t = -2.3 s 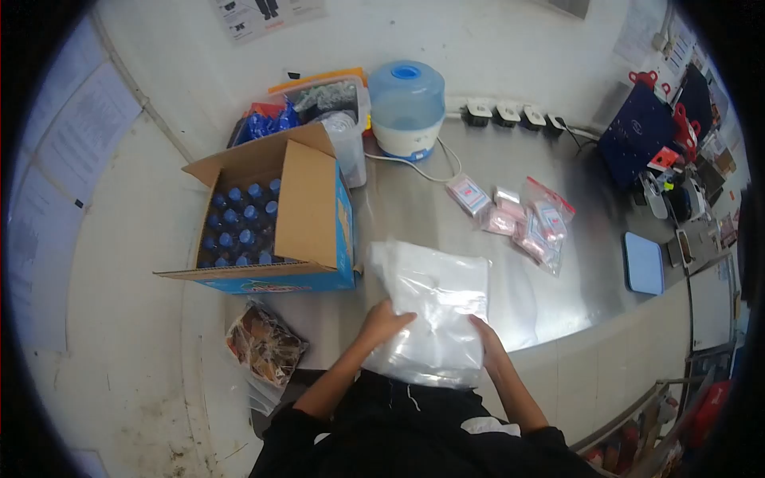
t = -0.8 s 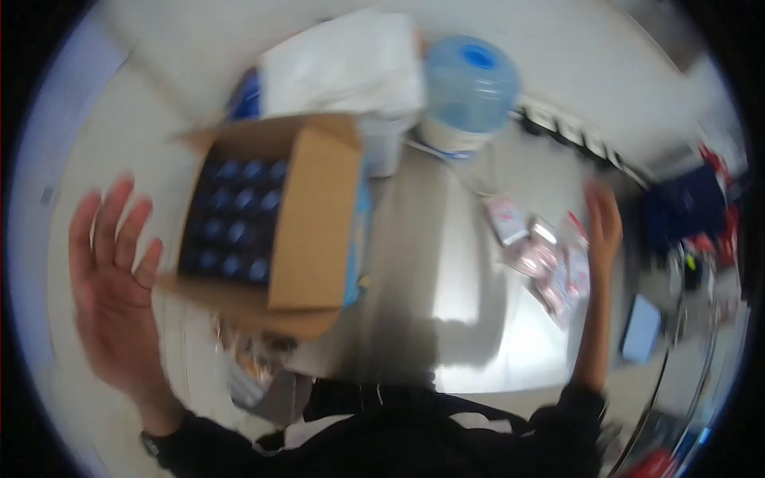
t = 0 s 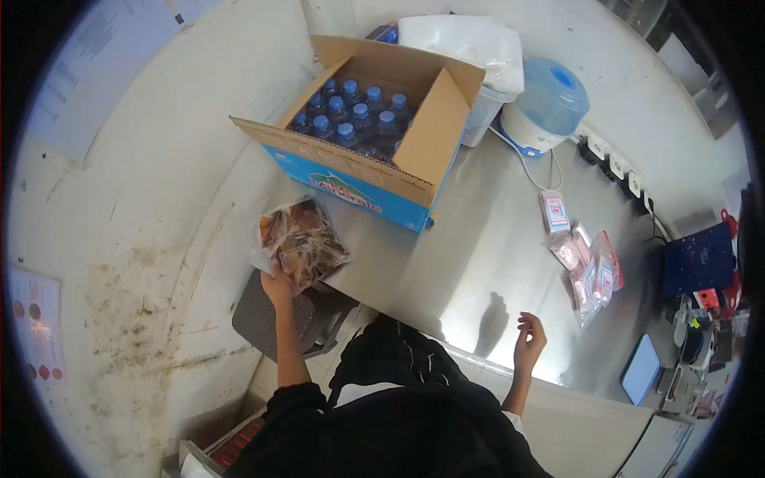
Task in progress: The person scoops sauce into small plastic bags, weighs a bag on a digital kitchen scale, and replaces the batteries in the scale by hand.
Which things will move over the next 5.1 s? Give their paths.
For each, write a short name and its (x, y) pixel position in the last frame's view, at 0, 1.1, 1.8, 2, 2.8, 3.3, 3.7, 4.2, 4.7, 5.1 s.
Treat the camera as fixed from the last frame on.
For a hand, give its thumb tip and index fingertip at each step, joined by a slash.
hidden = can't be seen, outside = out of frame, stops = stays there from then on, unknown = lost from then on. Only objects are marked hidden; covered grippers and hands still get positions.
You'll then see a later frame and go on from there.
clear bag of brown sauce packets: (301, 244) (483, 283) stops
labelled pack of small zip bags: (604, 277) (604, 277) (604, 277) (604, 277) (621, 331) (656, 393) (656, 409) (667, 400) (667, 397) (662, 394)
large zip bag with red seal: (594, 284) (594, 284) (594, 284) (604, 339) (624, 336) (617, 338) stops
small labelled pack of mini bags: (553, 212) (553, 212) (608, 283) stops
pink and white bundle of mini bags: (570, 246) (570, 246) (625, 305) stops
small clear zip bag: hidden hidden hidden hidden hidden hidden hidden hidden (667, 383) (651, 355)
left hand: (274, 257)/(274, 260) (544, 259)/(538, 229) (623, 309)/(618, 291) (623, 305)/(617, 290) (629, 352)/(627, 339) (656, 404)/(659, 393) (656, 412)/(658, 399) (667, 410)/(675, 388) (670, 402)/(678, 383) (666, 398)/(672, 387)
right hand: (526, 324)/(522, 315) (571, 377)/(576, 367) (603, 435)/(608, 429) (623, 419)/(627, 413) (649, 405)/(650, 401) (669, 400)/(666, 395) (665, 402)/(663, 403) (672, 399)/(671, 399) (683, 387)/(682, 387) (662, 371)/(661, 366)

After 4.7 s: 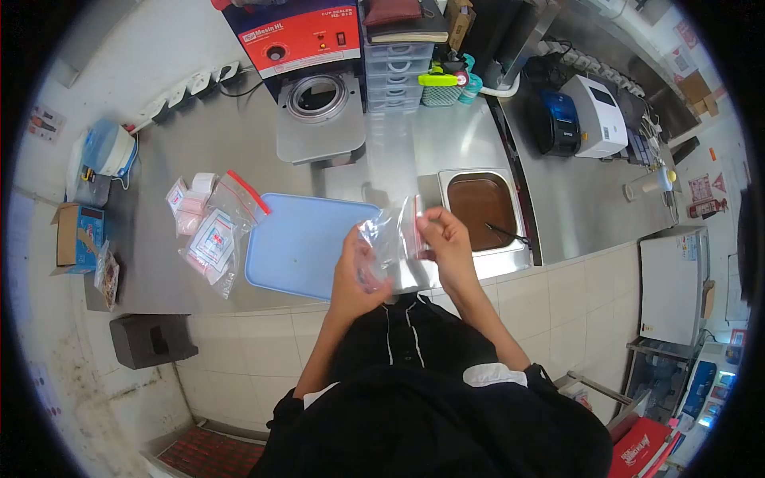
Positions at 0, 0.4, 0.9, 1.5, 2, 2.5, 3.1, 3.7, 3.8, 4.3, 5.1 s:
labelled pack of small zip bags: (368, 270) (340, 271) (368, 277) (376, 269) (384, 257) (393, 249) (389, 264) (398, 253) (423, 241) (603, 240) (517, 207)
steel sauce pan: (482, 212) (482, 212) (482, 212) (482, 212) (482, 212) (482, 212) (482, 212) (482, 212) (482, 212) (482, 212) (452, 231)
small clear zip bag: (397, 232) (389, 198) stops
left hand: (388, 279)/(361, 226) (359, 275)/(337, 245) (377, 271)/(365, 249) (376, 284)/(368, 247) (387, 280)/(383, 222) (388, 272)/(397, 216) (384, 283)/(390, 231) (359, 303)/(351, 249) (354, 304)/(356, 261) (402, 247)/(403, 231) (412, 239)/(419, 244)
right hand: (420, 221)/(417, 221) (400, 211)/(404, 203) (367, 273)/(365, 262) (392, 272)/(398, 263) (390, 270)/(397, 256) (395, 264)/(401, 252) (390, 273)/(393, 262) (411, 262)/(415, 260) (435, 252)/(437, 254) (608, 273)/(611, 263) (539, 226)/(515, 210)

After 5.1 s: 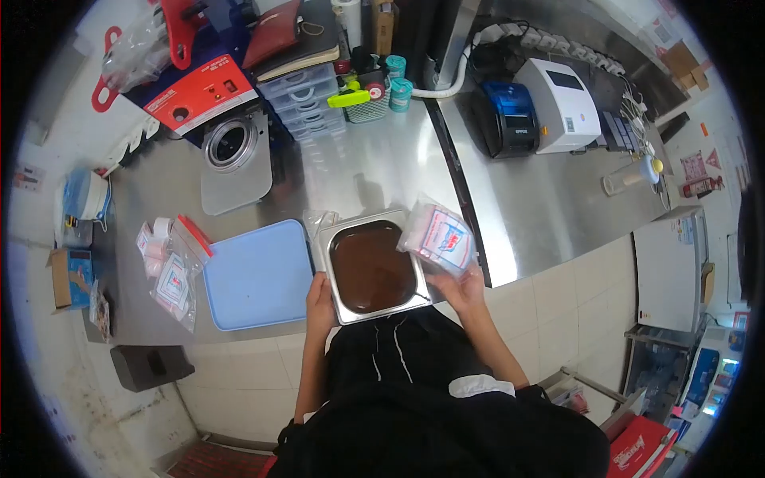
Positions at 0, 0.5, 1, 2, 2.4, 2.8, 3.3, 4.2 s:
labelled pack of small zip bags: (440, 237) (433, 189) (395, 206) (395, 207) (395, 207) (393, 205) (400, 236) (400, 236)
steel sauce pan: (372, 266) (351, 276) stops
small clear zip bag: (320, 222) (320, 222) (359, 191) (273, 276) (270, 235) (347, 202) (402, 190) (359, 190)
small clear zip bag: hidden hidden hidden (429, 186) (437, 207) (444, 227) (453, 251) (420, 292)
left hand: (327, 280)/(336, 284) (291, 245)/(293, 231) (355, 198)/(356, 189) (283, 277)/(282, 255) (276, 238)/(281, 234) (343, 209)/(350, 186) (413, 188)/(416, 178) (359, 190)/(356, 178)
right hand: (468, 258)/(444, 236) (443, 197)/(437, 196) (426, 213)/(433, 209) (442, 194)/(434, 182) (457, 189)/(460, 186) (416, 211)/(423, 212) (442, 252)/(449, 247) (441, 256)/(466, 233)

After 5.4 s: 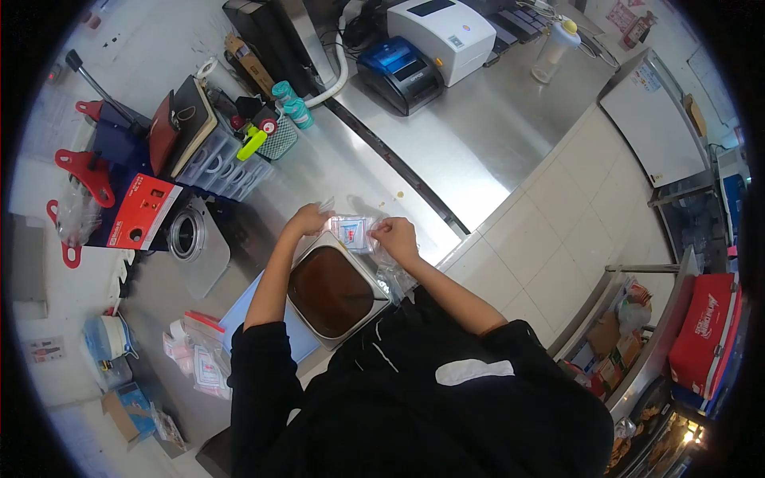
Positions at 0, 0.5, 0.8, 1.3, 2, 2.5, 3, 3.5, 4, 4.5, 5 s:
labelled pack of small zip bags: (351, 232) (323, 226) stops
small clear zip bag: (325, 208) (307, 203) (291, 202) (317, 300) (288, 287) (298, 293) (309, 307) (296, 310) (304, 323) (295, 321) (293, 327)
left hand: (334, 217)/(324, 212) (313, 211)/(308, 213) (301, 203)/(287, 198) (301, 289)/(307, 275) (273, 309)/(254, 296) (302, 312)/(308, 318) (300, 316)/(317, 324) (291, 331)/(286, 326) (329, 332)/(295, 310) (290, 346)/(270, 314) (308, 333)/(262, 310)
right hand: (369, 233)/(377, 229) (387, 245)/(395, 244) (400, 242)/(405, 226) (320, 276)/(322, 271) (304, 294)/(308, 292) (303, 319)/(311, 322) (316, 308)/(325, 322) (317, 310)/(324, 300) (308, 321)/(313, 302) (309, 305)/(304, 303) (311, 305)/(311, 306)

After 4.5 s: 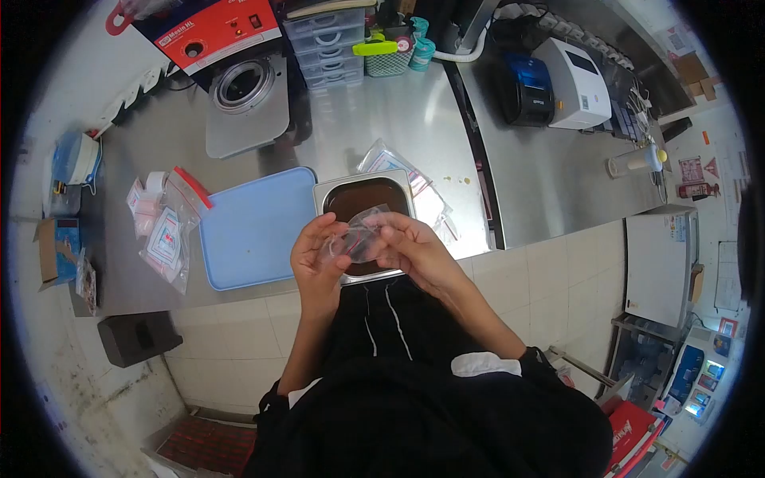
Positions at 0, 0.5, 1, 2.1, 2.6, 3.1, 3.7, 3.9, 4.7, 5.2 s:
black ladle: hidden hidden (390, 250) (376, 248) (397, 261) (392, 240) (414, 237) (425, 204) (438, 199) (434, 213)
small clear zip bag: (357, 238) (345, 243) (262, 242) (240, 255) (249, 275) (272, 301) (276, 278) (296, 268) (344, 221) (348, 220)
left hand: (349, 264)/(327, 216) (368, 258)/(323, 206) (280, 248)/(247, 220) (264, 255)/(220, 237) (274, 273)/(232, 260) (297, 294)/(254, 286) (303, 279)/(259, 260) (322, 270)/(281, 245) (365, 237)/(332, 205) (372, 234)/(333, 198)
right hand: (383, 230)/(369, 225) (380, 231)/(372, 232) (408, 261)/(423, 247) (381, 253)/(369, 244) (392, 271)/(385, 266) (403, 247)/(395, 242) (451, 238)/(435, 236) (472, 214)/(456, 205) (497, 215)/(478, 204) (500, 229)/(476, 215)

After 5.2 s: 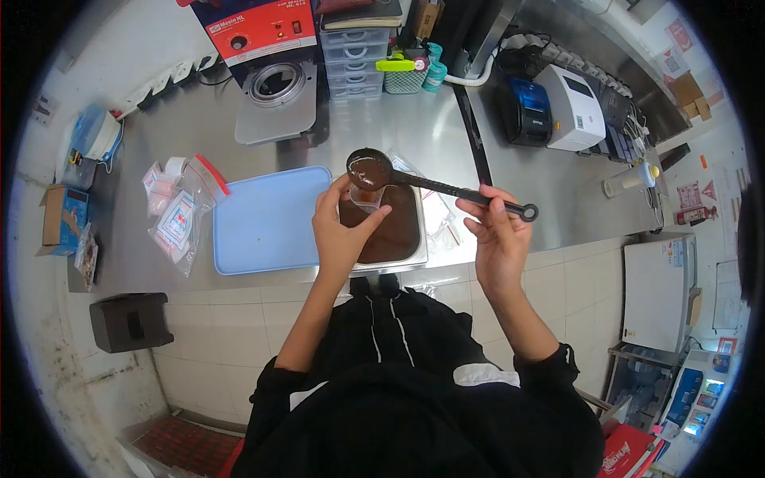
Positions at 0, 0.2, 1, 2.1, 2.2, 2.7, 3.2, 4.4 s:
black ladle: (442, 188) (453, 186) (449, 185) (417, 273) (417, 273) (417, 273) (417, 273) hidden
small clear zip bag: (366, 196) (367, 190) (366, 197) (380, 239) (378, 238) (316, 239) (311, 176) (310, 164)
small clear zip bag: (436, 212) (436, 212) (436, 212) (436, 212) (436, 212) (436, 212) (436, 212) (414, 237)
left hand: (385, 211)/(354, 176) (386, 207)/(356, 171) (386, 213)/(353, 172) (353, 223)/(357, 219) (354, 228)/(357, 223) (280, 232)/(284, 229) (296, 164)/(299, 164) (412, 244)/(409, 243)
right hand: (499, 197)/(479, 188) (520, 207)/(499, 189) (504, 202)/(488, 188) (403, 238)/(405, 235) (403, 242)/(409, 239) (394, 241)/(404, 242) (451, 229)/(448, 231) (417, 255)/(419, 254)

